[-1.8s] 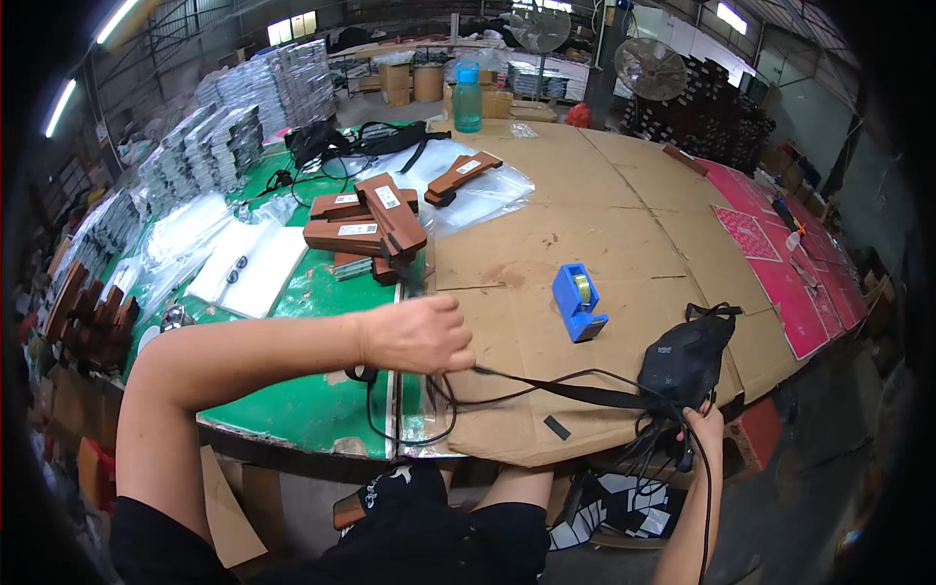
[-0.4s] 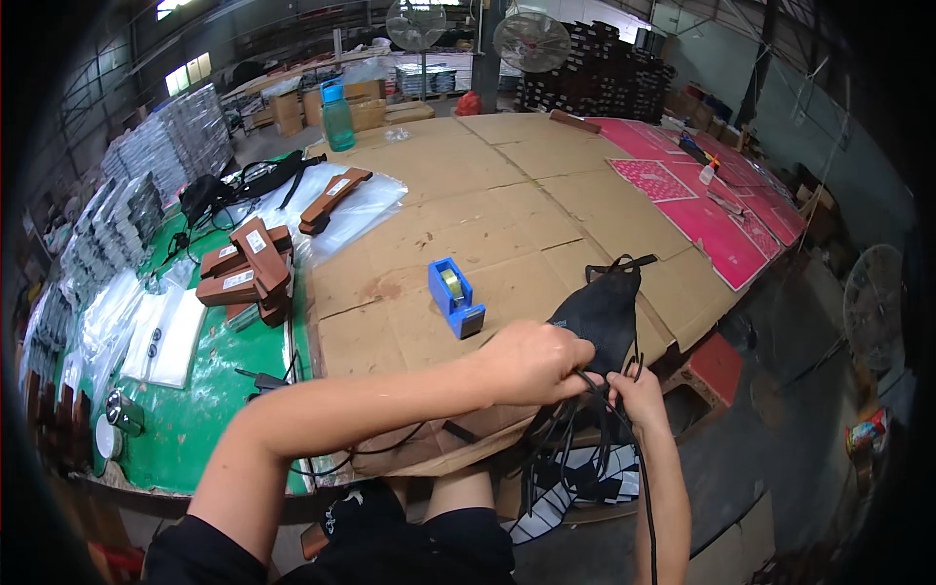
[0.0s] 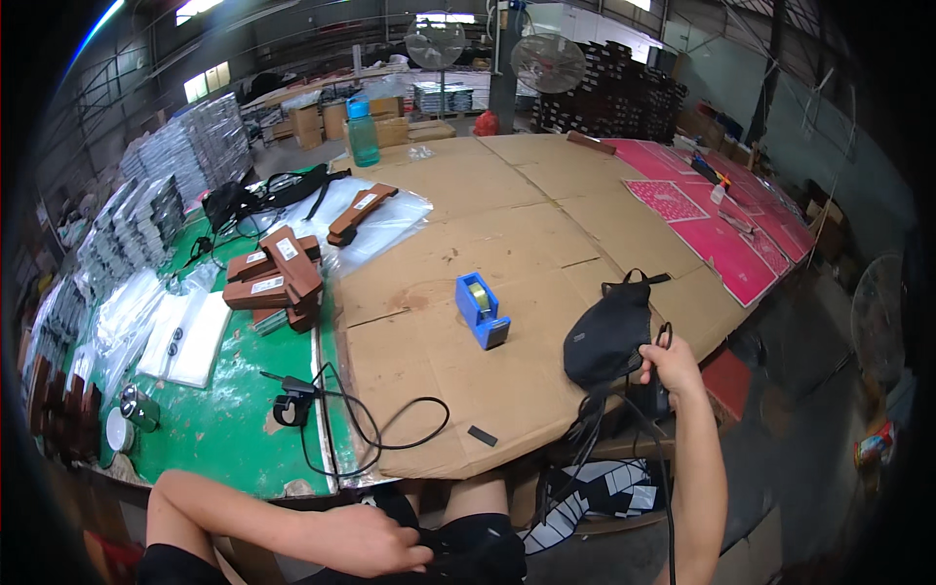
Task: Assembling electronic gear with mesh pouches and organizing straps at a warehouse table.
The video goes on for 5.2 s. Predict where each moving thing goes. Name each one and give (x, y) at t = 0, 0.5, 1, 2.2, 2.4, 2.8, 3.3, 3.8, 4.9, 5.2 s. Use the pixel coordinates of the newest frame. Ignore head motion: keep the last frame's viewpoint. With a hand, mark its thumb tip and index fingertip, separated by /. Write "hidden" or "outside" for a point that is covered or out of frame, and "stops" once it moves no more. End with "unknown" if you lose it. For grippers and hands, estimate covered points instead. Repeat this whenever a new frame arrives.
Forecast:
black mesh pouch with straps: (605, 336) (624, 308) (614, 305) (601, 319) (601, 319) (601, 319) (601, 319) (603, 310) (626, 317) (622, 315)
small black camera with strap and cable: (654, 383) (682, 303) (657, 288) (562, 534) (469, 436) (449, 420) (428, 402) stops
left hand: (411, 569)/(409, 555) (331, 539)/(336, 521) (342, 548)/(351, 532) (411, 470)/(441, 445) (471, 384)/(505, 360) (522, 404)/(531, 395) (581, 399)/(579, 390) (555, 382)/(558, 372) (566, 365)/(564, 355) (579, 365)/(580, 363)
right hand: (647, 347)/(652, 352) (675, 257)/(678, 259) (646, 247)/(646, 248) (542, 506)/(534, 501) (480, 380)/(470, 372) (410, 402)/(418, 381) (594, 458)/(588, 453) (650, 353)/(655, 355) (683, 320)/(677, 319) (684, 316)/(678, 314)

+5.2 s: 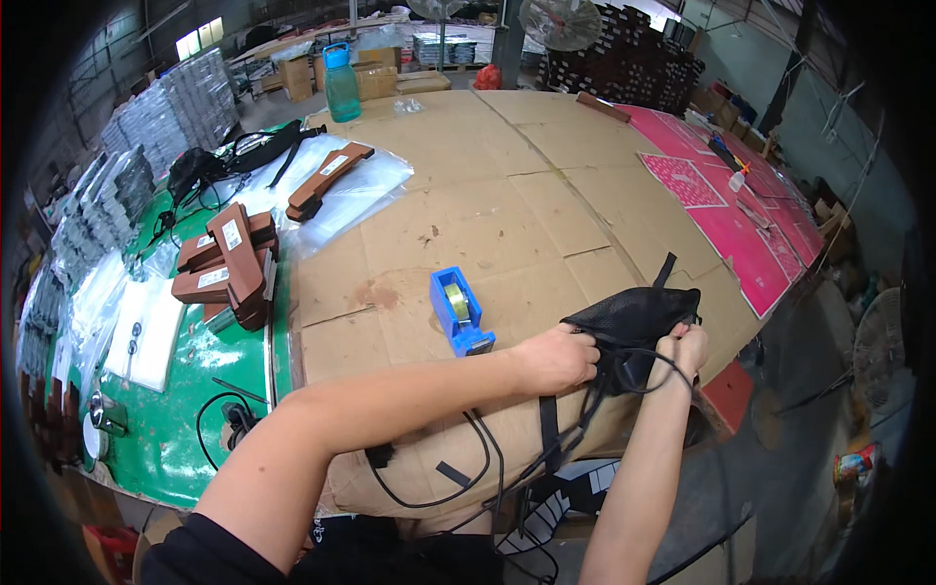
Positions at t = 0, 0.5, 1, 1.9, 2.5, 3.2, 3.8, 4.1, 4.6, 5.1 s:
black mesh pouch with straps: (629, 325) (593, 338) (585, 340) (581, 345) (586, 354) (586, 351) (598, 373) (597, 368) (599, 373) (599, 377)
black electronic box with cables: hidden (599, 357) (576, 360) (585, 368) (596, 369) (596, 344) (598, 369) (599, 364) (598, 382) (604, 377)
left hand: (572, 383)/(573, 378) (564, 381)/(564, 373) (542, 383)/(543, 370) (582, 468)/(553, 428) (557, 394)/(550, 374) (533, 381)/(543, 352) (594, 323)/(590, 296) (586, 319)/(565, 314) (605, 343)/(603, 333) (596, 351)/(598, 335)
right hand: (696, 325)/(689, 321) (679, 296)/(678, 306) (594, 407)/(604, 383) (587, 390)/(597, 390) (583, 445)/(585, 436) (579, 448)/(585, 441) (625, 428)/(633, 415) (619, 396)/(637, 382) (615, 373)/(625, 377) (698, 395)/(715, 380)

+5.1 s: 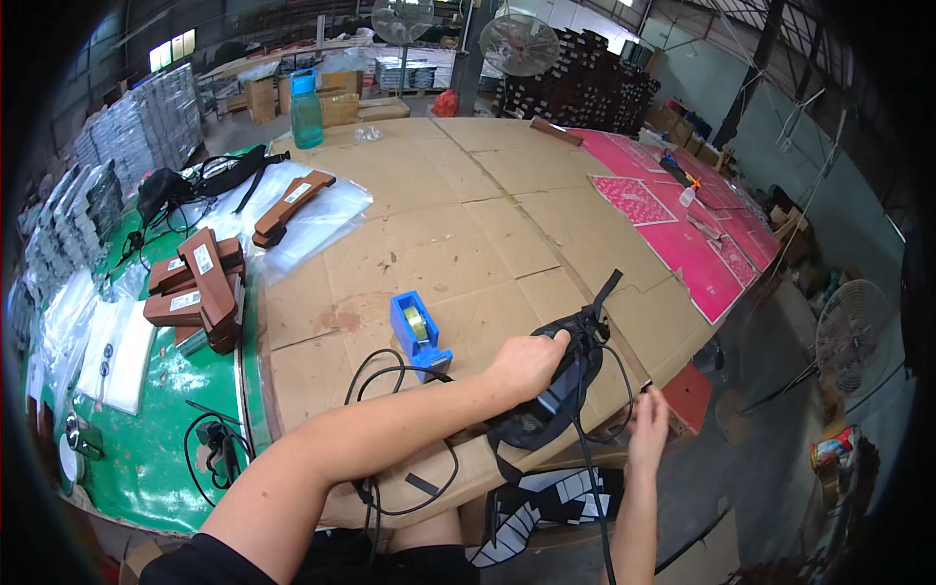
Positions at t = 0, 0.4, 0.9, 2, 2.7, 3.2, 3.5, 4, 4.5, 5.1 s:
black mesh pouch with straps: (551, 386) (558, 387) (567, 376) (559, 373) (555, 375) (547, 378) (545, 382) (549, 381) (551, 378) (556, 378)
black electronic box with cables: (557, 386) hidden hidden (563, 390) (557, 384) (575, 378) (570, 374) (570, 389) (582, 368) (578, 374)
left hand: (548, 363)/(549, 348) (563, 334)/(556, 329) (576, 370)/(554, 345) (546, 373)/(547, 346) (548, 367)/(538, 338) (531, 368)/(532, 341) (531, 371)/(535, 347) (535, 375)/(536, 352) (534, 375)/(536, 349) (543, 362)/(541, 332)
right hand: (650, 396)/(665, 381) (579, 354)/(573, 334) (545, 377)/(557, 365) (556, 387)/(583, 358) (555, 373)/(567, 358) (561, 391)/(587, 348) (574, 392)/(582, 354) (571, 411)/(571, 371) (589, 383)/(585, 352) (577, 407)/(581, 407)

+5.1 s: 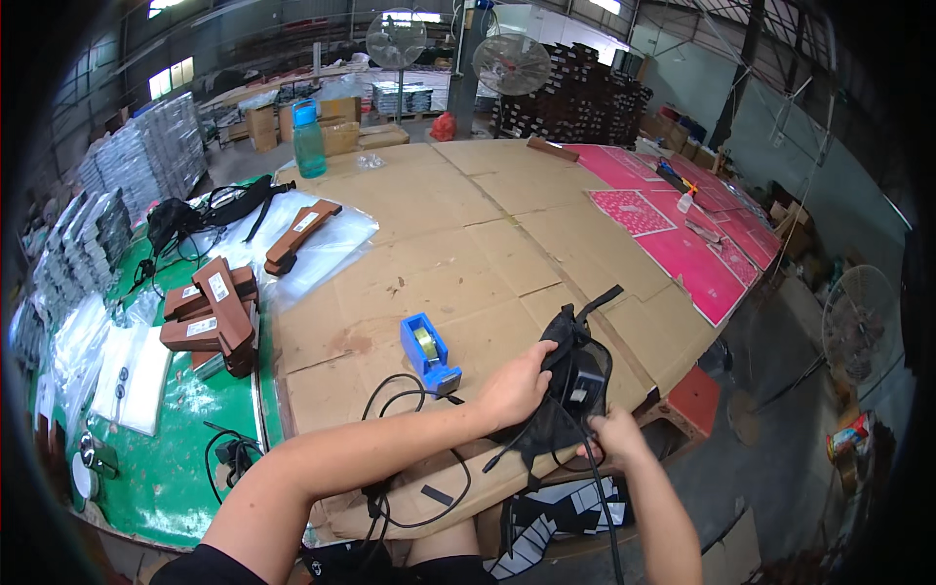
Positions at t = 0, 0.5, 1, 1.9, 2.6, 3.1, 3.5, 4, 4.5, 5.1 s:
black mesh pouch with straps: (565, 389) (567, 382) (557, 381) (560, 396) (559, 417) (557, 420) (554, 416) (544, 415) stops
black electronic box with cables: (585, 385) (588, 379) (574, 393) (601, 363) (597, 420) (598, 422) (600, 421) (605, 397) (606, 394) (574, 410)
left hand: (550, 374)/(548, 346) (553, 405)/(558, 375) (512, 424)/(526, 399) (528, 428)/(526, 420) (503, 456)/(500, 447) (495, 459)/(496, 447) (502, 430)/(504, 410) (516, 409)/(510, 399) (521, 410)/(512, 398) (483, 426)/(488, 415)
right hand: (587, 416)/(590, 416) (580, 428)/(575, 414) (546, 433)/(549, 416) (569, 458)/(578, 451) (568, 460)/(561, 460) (612, 455)/(603, 443) (587, 442)/(616, 427) (595, 417)/(616, 396) (591, 419)/(619, 396) (567, 425)/(567, 422)

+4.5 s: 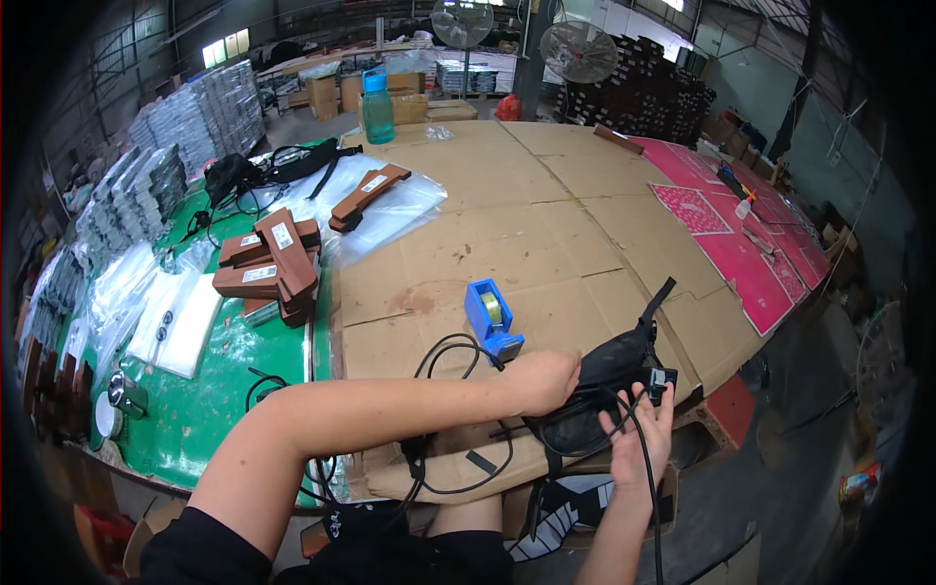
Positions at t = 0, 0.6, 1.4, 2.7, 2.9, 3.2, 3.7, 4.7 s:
black electronic box with cables: (657, 382) (623, 396) (599, 408) (618, 365) (621, 360) (621, 349) (644, 316) (649, 464)
left hand: (574, 387)/(567, 374) (535, 399)/(541, 389) (589, 448)/(590, 436) (599, 397)/(595, 333) (597, 394)/(605, 327) (599, 383)/(602, 317) (603, 348)/(668, 287) (577, 418)/(630, 326)
right hand: (641, 404)/(667, 387) (614, 409)/(614, 406) (614, 407)/(625, 403) (662, 407)/(654, 386) (650, 418)/(649, 396) (661, 415)/(669, 394) (679, 434)/(639, 404) (693, 484)/(653, 432)

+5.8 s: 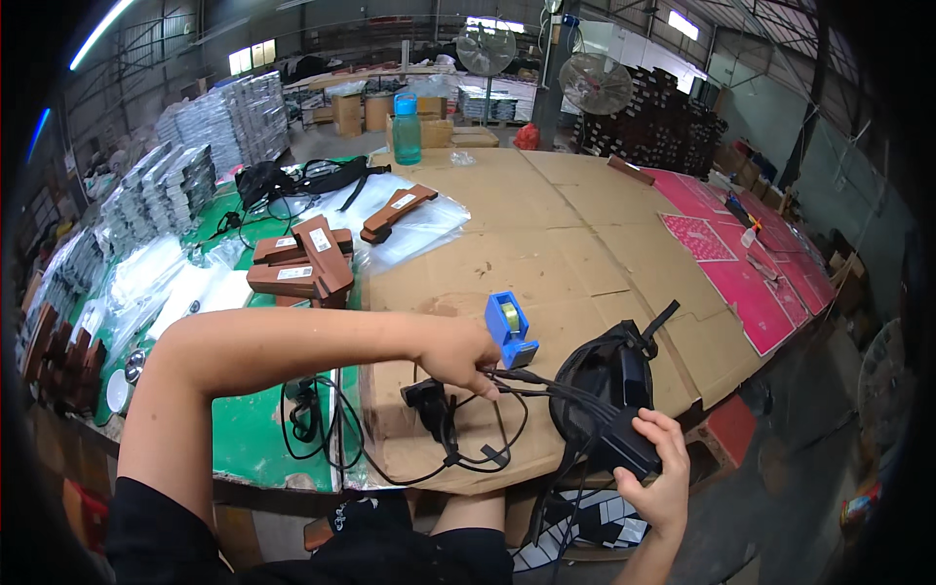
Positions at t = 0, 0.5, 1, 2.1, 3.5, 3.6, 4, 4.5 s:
black mesh pouch with straps: (603, 385) (603, 385) (603, 385) (609, 381) (613, 359) stops
black electronic box with cables: (629, 445) (631, 430) (640, 429) (598, 433) (610, 421) (602, 419) (610, 375) (597, 351)
left hand: (493, 399)/(469, 375) (556, 473)/(573, 420) (601, 464)/(608, 438) (569, 392)/(565, 378) (583, 371)/(577, 394) (572, 354)/(578, 371) (553, 306)/(573, 318) (533, 299)/(545, 304)
right hand: (623, 476)/(639, 426) (617, 452)/(642, 414) (621, 445)/(652, 416) (588, 469)/(605, 413) (620, 443)/(651, 374) (626, 432)/(657, 370) (692, 411)/(655, 400) (665, 427)/(653, 408)

